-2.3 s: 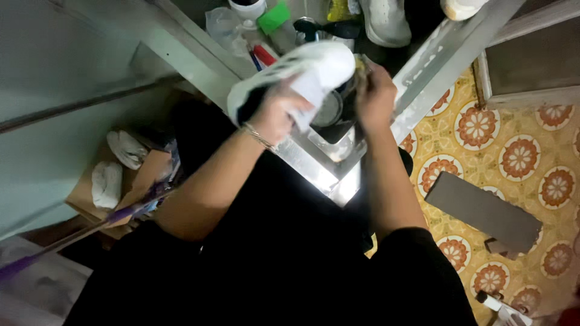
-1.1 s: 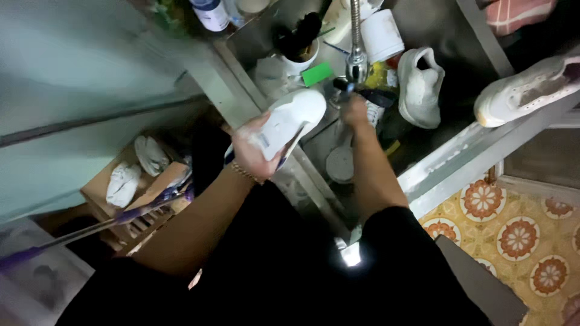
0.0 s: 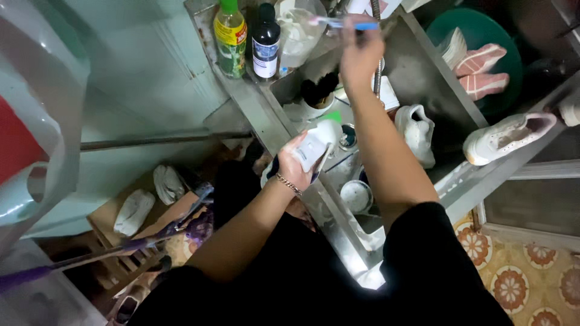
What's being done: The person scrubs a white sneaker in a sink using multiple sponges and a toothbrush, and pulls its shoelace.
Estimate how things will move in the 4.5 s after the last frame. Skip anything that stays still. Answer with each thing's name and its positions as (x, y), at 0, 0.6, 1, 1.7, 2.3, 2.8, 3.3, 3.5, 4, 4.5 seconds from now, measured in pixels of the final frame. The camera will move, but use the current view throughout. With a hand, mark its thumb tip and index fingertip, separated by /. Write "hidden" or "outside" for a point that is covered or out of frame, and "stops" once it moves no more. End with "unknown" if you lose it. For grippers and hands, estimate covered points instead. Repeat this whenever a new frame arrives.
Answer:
white sneaker with dark stripes, unlaced: (310, 149) (318, 144) stops
blue and pink toothbrush: (344, 24) (373, 138) (376, 142) (371, 144) (369, 145) (378, 145) (366, 152) (364, 151) (378, 139) (376, 144)
right hand: (348, 20)/(347, 23) (378, 138)/(381, 146) (381, 143)/(388, 153) (376, 145)/(381, 151) (375, 146)/(381, 152) (385, 147)/(390, 153) (373, 154)/(370, 152) (370, 156)/(373, 155) (387, 141)/(392, 147) (385, 145)/(392, 150)

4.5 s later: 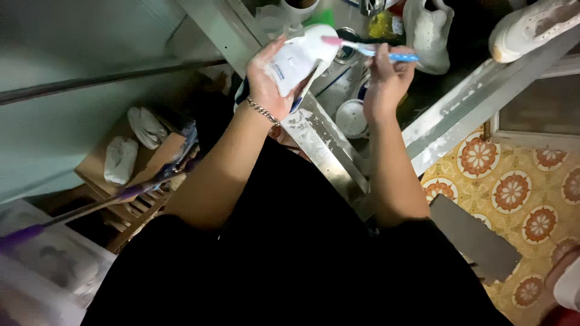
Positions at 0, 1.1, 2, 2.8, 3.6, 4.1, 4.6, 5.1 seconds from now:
white sneaker with dark stripes, unlaced: (297, 62) (299, 59) (299, 62) (300, 62) (292, 56) (282, 58) (234, 15) (231, 10)
blue and pink toothbrush: (370, 50) (373, 55) (364, 44) (364, 67) (400, 102) (395, 98) (381, 108) (362, 105)
left hand: (280, 41)/(288, 36) (281, 40)/(288, 33) (284, 39)/(294, 37) (286, 36)/(300, 43) (311, 61)/(299, 73) (240, 115)/(245, 110) (204, 63)/(205, 44) (228, 62)/(212, 44)
right hand: (381, 49)/(390, 56) (383, 55)/(389, 62) (373, 43)/(382, 51) (372, 67)/(381, 75) (407, 105)/(415, 108) (401, 99)/(408, 103) (379, 108)/(383, 106) (361, 110)/(357, 104)

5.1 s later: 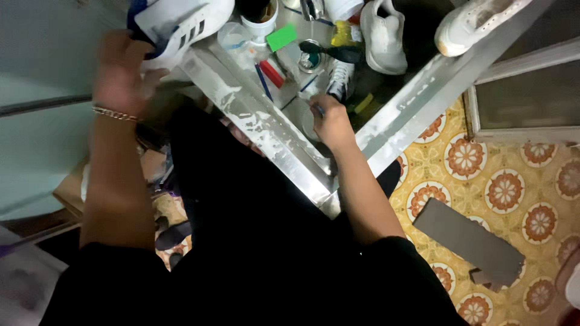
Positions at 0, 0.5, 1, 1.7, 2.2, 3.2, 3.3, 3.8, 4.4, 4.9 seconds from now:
white sneaker with dark stripes, unlaced: (181, 25) (182, 22) (183, 23) (173, 18) (166, 26) stops
white sneaker with dark stripes, laced: (340, 81) (340, 81) (340, 81) (338, 71) (332, 67) (290, 70) (293, 61) (289, 65) (286, 82) (290, 119)
blue and pink toothbrush: (314, 104) (293, 93) (309, 72) hidden hidden hidden hidden hidden hidden hidden
left hand: (169, 68)/(152, 51) (151, 59)/(141, 41) (149, 60)/(137, 42) (138, 44)/(125, 26) (169, 84)/(155, 70) (319, 116)/(273, 85) (318, 119)/(276, 89) (297, 106)/(270, 81) (265, 102)/(282, 99) (280, 154)/(285, 151)
right hand: (315, 109)/(310, 104) (302, 108)/(289, 94) (303, 82)/(304, 68) (325, 101)/(334, 92) (340, 64)/(346, 68) (311, 100)/(298, 98) (314, 95)/(301, 94) (328, 86)/(306, 87) (323, 100)/(291, 90) (304, 133)/(303, 108)

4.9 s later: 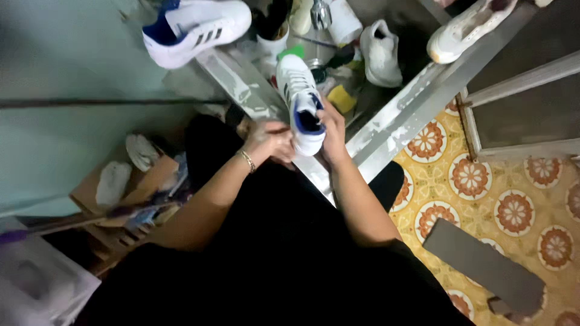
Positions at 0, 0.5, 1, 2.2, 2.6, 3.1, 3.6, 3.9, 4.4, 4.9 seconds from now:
white sneaker with dark stripes, laced: (301, 102) (298, 121) (294, 134) stops
white shoelace: (297, 83) (297, 83) (273, 129) (300, 127) (284, 123) (285, 122) (290, 121) (288, 120) stops
left hand: (290, 138)/(295, 137) (303, 155)/(300, 155) (288, 166)/(285, 139) (288, 163)/(286, 141) (288, 150)/(285, 137) (297, 146)/(292, 146) (284, 135)/(281, 117) (297, 146)/(287, 139) (290, 138)/(284, 133) (287, 132)/(287, 129)
right hand: (314, 111)/(313, 90) (312, 143)/(317, 121) (305, 151)/(310, 146) (337, 107)/(355, 123) (330, 146)/(329, 125) (313, 157)/(321, 138) stops

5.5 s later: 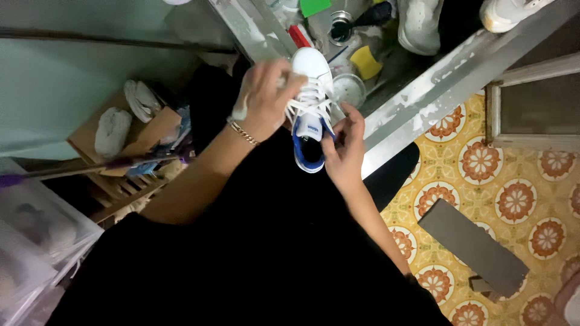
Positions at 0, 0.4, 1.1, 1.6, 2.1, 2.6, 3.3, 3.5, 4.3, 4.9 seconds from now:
white sneaker with dark stripes, laced: (312, 107) (310, 108) (308, 107) (307, 108) (306, 112) (309, 117) (311, 120) stops
white shoelace: (304, 102) (292, 102) (271, 89) (305, 92) (299, 105) (309, 111) (317, 110) (317, 109) (352, 123) (313, 105)
left hand: (301, 89)/(303, 83) (286, 104)/(281, 84) (252, 56)/(223, 75) (299, 103)/(312, 60) (301, 110)/(319, 93) (301, 118)/(333, 87) (302, 116)/(331, 87) (303, 119)/(333, 90) (302, 121)/(336, 73) (316, 121)/(297, 45)
right hand: (328, 134)/(342, 106) (327, 132)/(343, 107) (326, 132)/(335, 108) (306, 108)/(310, 109) (296, 99)/(310, 101) (310, 123)/(313, 117) (315, 119)/(336, 127) (315, 112)/(335, 129) (385, 114)/(421, 100) (314, 113)/(312, 100)

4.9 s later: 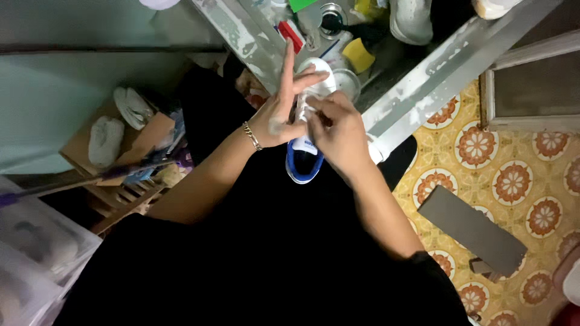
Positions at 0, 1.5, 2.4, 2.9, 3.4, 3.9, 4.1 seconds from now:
white shoelace: (308, 107) (317, 108) (285, 95) (267, 92) (285, 104) (321, 106) (331, 108)
left hand: (312, 123)/(287, 48) (323, 110)/(314, 105) (240, 49)/(240, 69) (184, 54)/(186, 61) (264, 97)/(282, 75) (306, 123)/(323, 100) (299, 121)/(321, 97)
right hand: (309, 115)/(307, 101) (310, 131)/(322, 84) (332, 119)/(339, 75) (326, 117)/(338, 77) (318, 102)/(320, 100) (322, 113)/(336, 123) (350, 110)/(358, 116)

